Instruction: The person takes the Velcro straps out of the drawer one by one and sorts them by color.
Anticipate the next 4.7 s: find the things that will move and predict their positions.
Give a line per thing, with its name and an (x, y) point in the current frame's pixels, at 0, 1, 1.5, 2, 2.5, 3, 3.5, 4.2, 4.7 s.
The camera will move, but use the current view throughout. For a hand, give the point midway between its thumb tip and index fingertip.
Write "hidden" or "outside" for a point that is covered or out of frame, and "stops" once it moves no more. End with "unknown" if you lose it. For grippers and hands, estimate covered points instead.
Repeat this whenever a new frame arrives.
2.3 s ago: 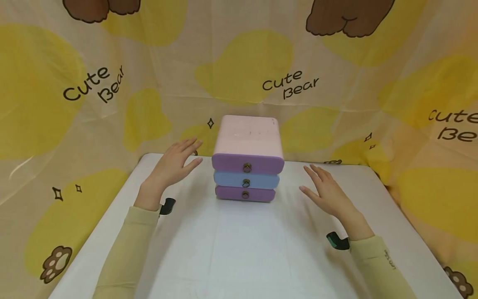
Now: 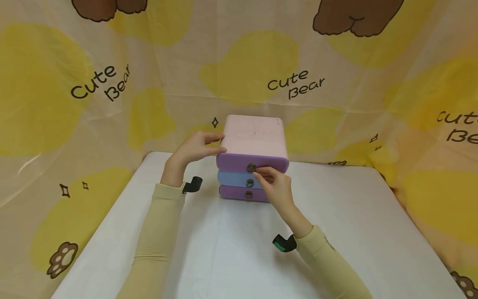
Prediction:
purple top drawer: (252, 164) (253, 163) (252, 170) (252, 175) (252, 179) (251, 182) (251, 185) (250, 189) (250, 191)
right hand: (251, 173) (249, 174) (248, 182) (248, 190) (247, 197) (246, 203) (247, 208) (246, 214) (247, 216)

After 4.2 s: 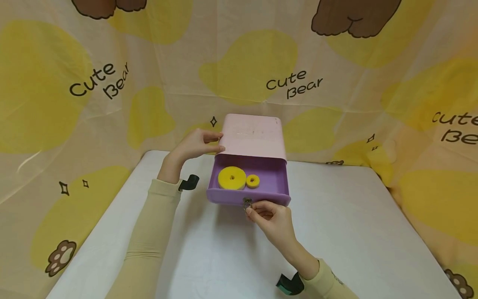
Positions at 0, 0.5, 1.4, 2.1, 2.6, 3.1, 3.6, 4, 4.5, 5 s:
right hand: (245, 212) (245, 214) (255, 215) (279, 211) (287, 191) (271, 175) (256, 173) (251, 175) (247, 179) (247, 184)

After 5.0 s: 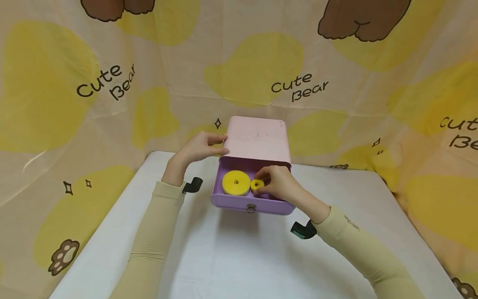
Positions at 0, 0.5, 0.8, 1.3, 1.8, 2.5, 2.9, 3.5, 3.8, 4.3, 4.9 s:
small yellow Velcro roll: (257, 185) (265, 179) (271, 176) (283, 174) (297, 172) (307, 175) (312, 176) (309, 176) (308, 177) (306, 179) (304, 182)
right hand: (251, 187) (260, 182) (265, 178) (278, 176) (291, 174) (303, 175) (308, 176) (305, 176) (305, 176) (303, 179) (302, 181)

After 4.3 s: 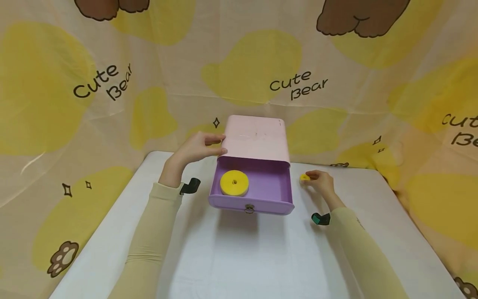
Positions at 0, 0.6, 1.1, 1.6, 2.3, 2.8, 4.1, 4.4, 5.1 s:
right hand: (303, 178) (302, 180) (302, 180) (308, 175) (311, 168) (304, 168) (259, 173) (248, 175) (238, 179)

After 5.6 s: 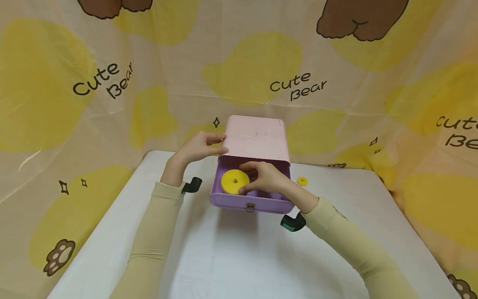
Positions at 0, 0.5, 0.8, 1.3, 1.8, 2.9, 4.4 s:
large yellow Velcro roll: (235, 182) (235, 182) (236, 181) (241, 179) (248, 177) (279, 170) (319, 173)
right hand: (236, 179) (235, 181) (236, 182) (240, 181) (246, 179) (279, 171) (317, 174)

